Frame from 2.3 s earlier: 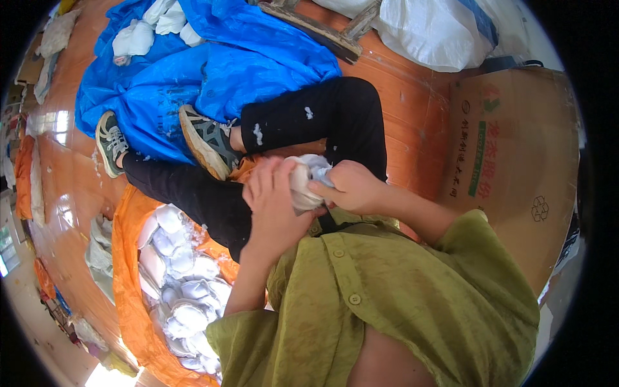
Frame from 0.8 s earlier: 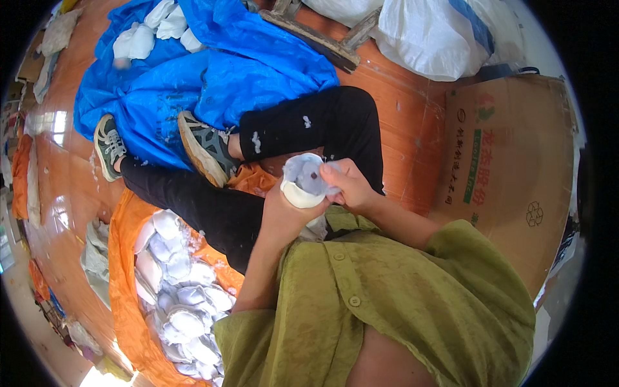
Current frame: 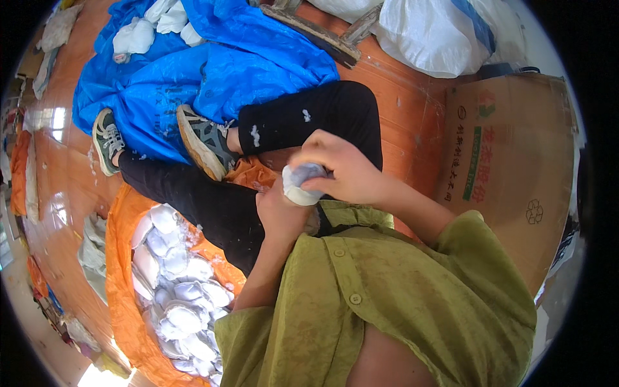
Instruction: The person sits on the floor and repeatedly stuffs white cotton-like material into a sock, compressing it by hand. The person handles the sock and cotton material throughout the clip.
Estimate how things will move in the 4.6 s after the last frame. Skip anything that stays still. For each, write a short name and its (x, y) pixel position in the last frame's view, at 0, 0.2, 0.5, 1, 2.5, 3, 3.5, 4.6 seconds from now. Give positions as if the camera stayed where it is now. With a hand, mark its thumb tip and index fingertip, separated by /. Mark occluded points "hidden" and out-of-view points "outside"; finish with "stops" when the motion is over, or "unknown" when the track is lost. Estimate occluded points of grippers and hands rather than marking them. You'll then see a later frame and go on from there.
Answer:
gray and white plush toy skin: (304, 185) (305, 193) (310, 196) (306, 179) (310, 191) (316, 195) (307, 176) (279, 174)
left hand: (316, 191)/(300, 174) (327, 196)/(308, 181) (336, 208)/(307, 159) (331, 187)/(301, 165) (332, 202)/(320, 186) (341, 215)/(327, 193) (322, 191)/(305, 173) (285, 173)/(287, 166)
right hand: (306, 185)/(300, 168) (302, 180)/(302, 173) (301, 182)/(303, 179) (305, 148)/(308, 152) (303, 153)/(296, 162) (301, 165)/(291, 178) (291, 130)/(287, 151) (293, 198)/(293, 183)

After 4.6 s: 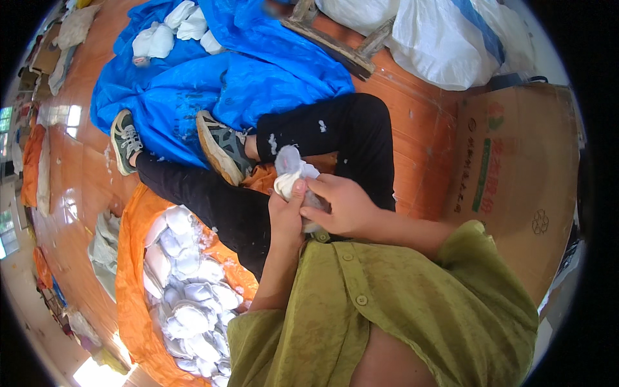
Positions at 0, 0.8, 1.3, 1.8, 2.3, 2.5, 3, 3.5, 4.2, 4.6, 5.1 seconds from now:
gray and white plush toy skin: (295, 181) (319, 187) (314, 168) (313, 173) (312, 175) (310, 179) (311, 179) (301, 172) (325, 197) (331, 199) (334, 203)
left hand: (300, 180)/(303, 174) (325, 193)/(323, 187) (309, 173)/(300, 179) (320, 198)/(308, 203) (298, 183)/(288, 195) (305, 188)/(293, 197) (321, 206)/(318, 210) (316, 184)/(313, 165) (346, 210)/(326, 191) (336, 198)/(323, 184) (327, 195)/(315, 201)
right hand: (308, 205)/(308, 191) (323, 173)/(317, 164) (314, 180)/(312, 170) (320, 174)/(322, 167) (316, 177)/(319, 164) (315, 181)/(316, 167) (317, 182)/(310, 177) (308, 183)/(299, 161) (306, 171)/(309, 176) (323, 159)/(317, 162) (314, 169)/(311, 184)

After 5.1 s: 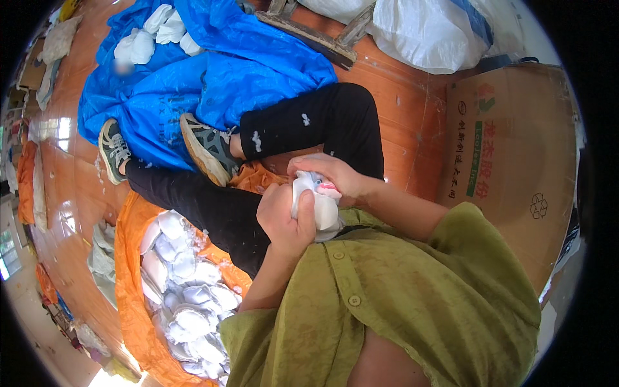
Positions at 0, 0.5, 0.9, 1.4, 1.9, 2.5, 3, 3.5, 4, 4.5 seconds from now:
gray and white plush toy skin: (319, 198) (305, 186) (306, 184) (321, 197) (328, 193) (318, 180) (322, 182) (321, 176) (307, 171) (316, 193)
left hand: (310, 191)/(300, 198) (309, 191)/(299, 179) (305, 185)/(304, 174) (311, 197)/(316, 182) (311, 195)/(316, 169) (316, 181)/(301, 169) (321, 200)/(311, 179) (317, 194)/(311, 185) (305, 181)/(285, 167) (332, 203)/(326, 184)
right hand: (296, 165)/(294, 181) (298, 164)/(307, 156) (296, 177)/(304, 167) (300, 177)/(305, 170) (316, 145)/(324, 141) (317, 130)/(330, 134) (309, 136)/(319, 139) (314, 135)/(314, 142) (320, 130)/(322, 135) (302, 141)/(299, 145)

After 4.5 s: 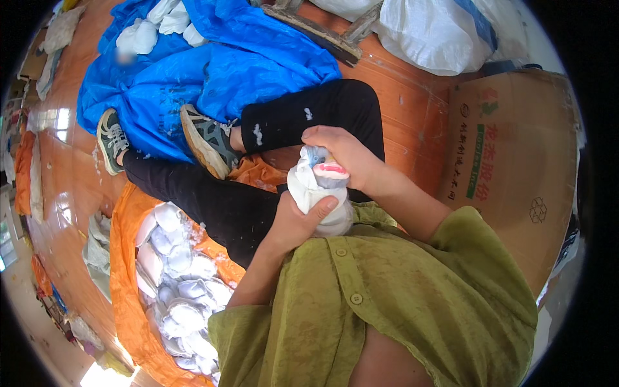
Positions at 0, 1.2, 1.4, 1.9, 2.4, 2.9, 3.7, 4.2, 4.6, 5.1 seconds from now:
gray and white plush toy skin: (318, 189) (316, 194) (319, 194) (315, 181) (306, 181) (297, 170) (317, 193) (323, 201) (325, 199) (324, 185)
left hand: (335, 199)/(329, 180) (320, 200)/(303, 194) (313, 191)/(300, 193) (304, 188)/(304, 189) (298, 190)/(289, 166) (297, 184)/(278, 164) (309, 200)/(308, 183) (317, 204)/(306, 179) (308, 205)/(300, 181) (313, 199)/(306, 174)
right hand: (306, 135)/(302, 139) (300, 166)/(313, 158) (297, 160)/(310, 160) (304, 144)/(300, 164) (306, 182)/(306, 162) (311, 170)/(306, 129) (322, 204)/(321, 185) (344, 219)/(335, 210) (347, 220)/(342, 211) (333, 185)/(331, 172)

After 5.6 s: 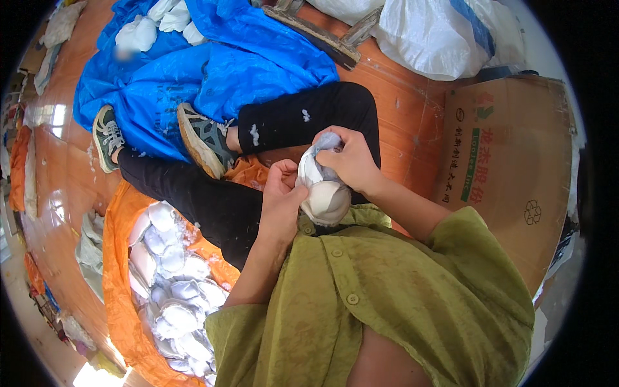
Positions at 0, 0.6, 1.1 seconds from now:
gray and white plush toy skin: (322, 184) (323, 187) (306, 185)
left hand: (306, 188)/(297, 165) (324, 201)/(306, 189) (286, 169)/(281, 176)
right hand: (319, 158)/(316, 148) (313, 161)/(310, 158) (306, 168)/(294, 173)

